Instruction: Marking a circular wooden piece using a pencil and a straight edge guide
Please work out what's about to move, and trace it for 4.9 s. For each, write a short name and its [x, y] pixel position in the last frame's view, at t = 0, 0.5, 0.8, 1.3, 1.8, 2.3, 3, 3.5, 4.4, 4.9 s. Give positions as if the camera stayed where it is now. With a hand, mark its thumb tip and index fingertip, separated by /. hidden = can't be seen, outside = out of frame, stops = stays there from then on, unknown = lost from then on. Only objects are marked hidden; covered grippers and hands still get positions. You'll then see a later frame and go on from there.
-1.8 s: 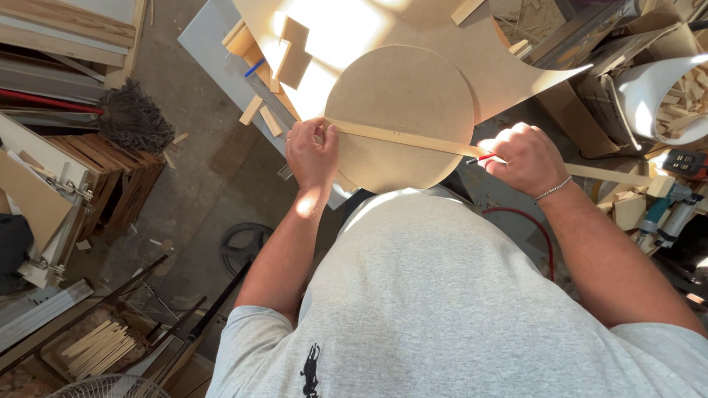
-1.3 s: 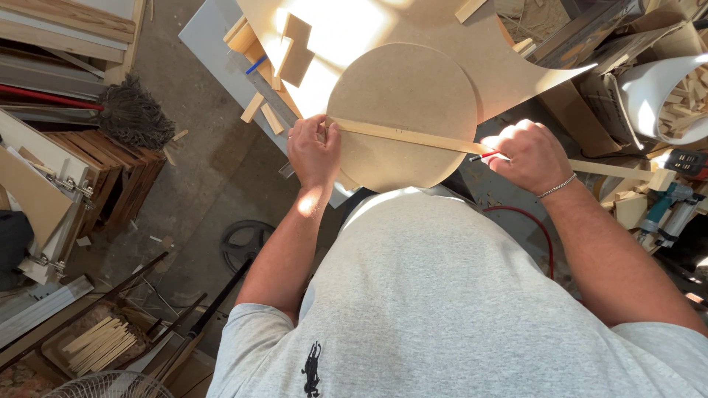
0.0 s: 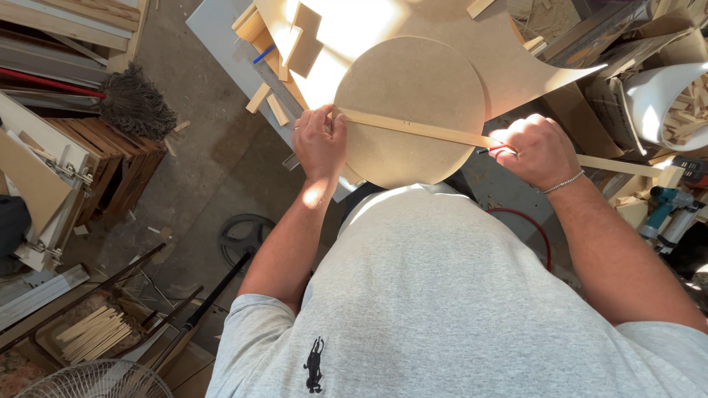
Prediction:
long wooden strip with end block: [485, 142] [483, 141] [496, 141] [494, 143] [495, 142] [499, 144] [494, 143] [515, 152] stops
red pencil: [493, 149] [501, 144] [492, 100] [439, 109] [436, 110] [455, 106] [509, 142] [522, 148] [528, 146] [528, 146]
left hand: [340, 118]/[333, 109] [338, 118]/[334, 111] [341, 119]/[333, 109] [340, 119]/[332, 110] [339, 118]/[332, 110] [340, 118]/[333, 110] [360, 126]/[355, 119] [407, 145]/[408, 128] [407, 151]/[416, 133] [407, 151]/[417, 130]
right hand: [502, 151]/[519, 153] [498, 138]/[510, 137] [474, 101]/[458, 125] [424, 104]/[423, 110] [420, 108]/[419, 115] [442, 101]/[442, 113] [508, 146]/[513, 148] [518, 152]/[526, 156] [524, 148]/[532, 157] [523, 147]/[530, 154]

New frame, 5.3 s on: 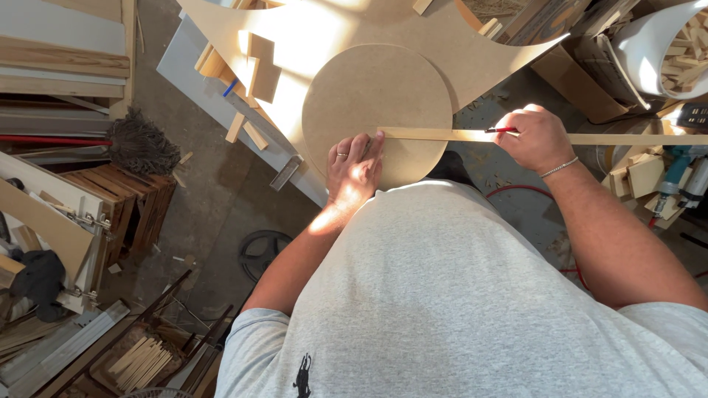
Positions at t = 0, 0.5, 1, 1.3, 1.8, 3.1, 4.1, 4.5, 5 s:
long wooden strip with end block: [489, 136] [500, 139] [530, 145] [539, 147] [535, 146] [531, 144] [541, 146] [561, 149] [541, 192]
red pencil: [503, 130] [450, 115] [385, 96] [378, 98] [381, 95] [380, 98] [435, 74] [495, 134] [462, 170]
left hand: [378, 157]/[382, 136] [373, 155]/[378, 136] [373, 154]/[377, 134] [372, 154]/[377, 134] [373, 154]/[376, 135] [372, 153]/[376, 136] [372, 154]/[377, 136] [375, 161]/[378, 144] [354, 169]/[354, 161]
right hand: [496, 130]/[507, 137] [504, 108]/[498, 112] [379, 106]/[382, 113] [371, 106]/[379, 115] [373, 104]/[379, 112] [371, 106]/[376, 111] [431, 75]/[426, 88] [484, 141]/[500, 131] [464, 175]/[470, 164]

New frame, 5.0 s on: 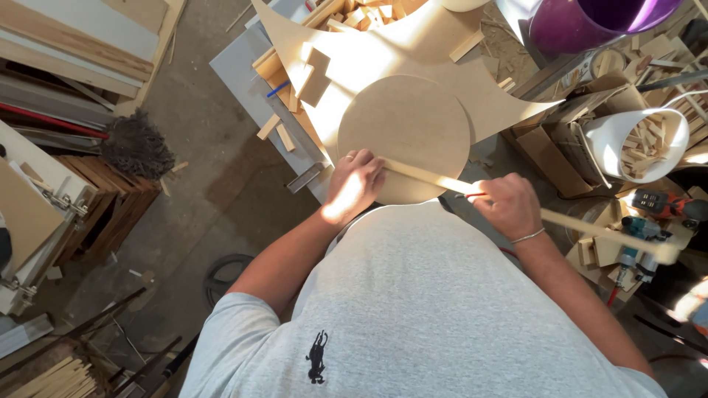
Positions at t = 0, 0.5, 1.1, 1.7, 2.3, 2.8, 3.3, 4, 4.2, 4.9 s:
long wooden strip with end block: [548, 216] [514, 216] [499, 210] [454, 240] [457, 243] [457, 243] [460, 243] [515, 196] [488, 182] [447, 139]
red pencil: [473, 196] [442, 202] [425, 206] [433, 147] [430, 149] [429, 149] [429, 146] [446, 168] [472, 189] [476, 135]
left hand: [383, 175]/[384, 168] [366, 190]/[363, 174] [359, 204]/[357, 188] [366, 214]/[358, 204] [363, 214]/[355, 205] [364, 215]/[355, 205] [364, 218]/[357, 204] [361, 190]/[351, 184] [337, 178]/[338, 179] [299, 176]/[307, 190]
right hand: [475, 200]/[482, 190] [443, 206]/[451, 198] [418, 205]/[429, 200] [413, 146]/[409, 145] [410, 149]/[408, 148] [409, 149]/[407, 148] [409, 148]/[407, 146] [428, 173]/[432, 155] [447, 185]/[453, 180] [460, 138]/[458, 123]

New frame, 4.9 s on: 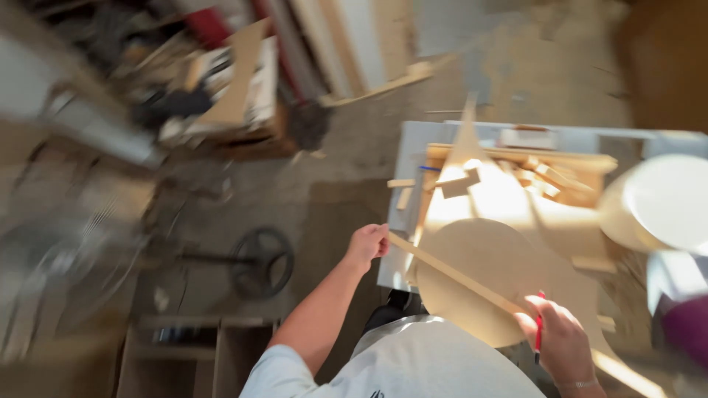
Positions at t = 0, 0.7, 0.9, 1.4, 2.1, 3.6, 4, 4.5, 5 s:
long wooden strip with end block: [512, 308] [521, 316] [521, 316] [521, 316] [524, 319] [577, 384] outside outside outside
red pencil: [539, 328] [534, 228] [535, 226] [541, 230] stops
left hand: [387, 227]/[384, 239] [385, 262]/[386, 270] [416, 288]/[411, 299] [431, 290]/[428, 300] [426, 257]/[406, 236] [482, 289]/[489, 281] [487, 298]/[494, 285] stops
right hand: [523, 318]/[532, 305] [547, 244]/[548, 244] [551, 245]/[556, 234] [542, 311]/[553, 290] [535, 336]/[533, 332] outside/[584, 380] [558, 377]/[564, 370] [557, 380]/[560, 367] [562, 377]/[568, 369]

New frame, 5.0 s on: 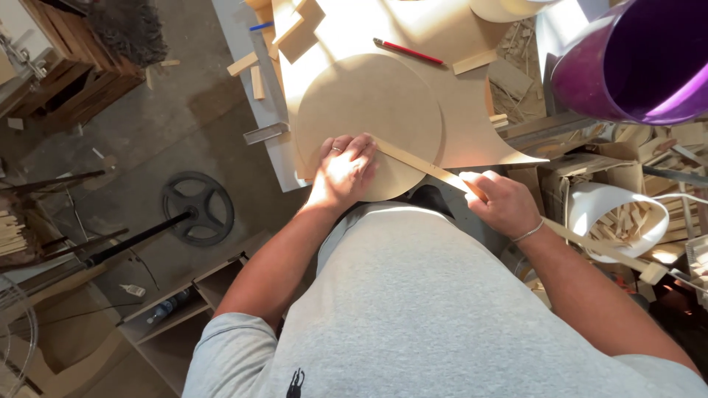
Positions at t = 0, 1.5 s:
long wooden strip with end block: [509, 206] [518, 163]
right hand: [472, 196]/[475, 186] [493, 162]/[497, 154]

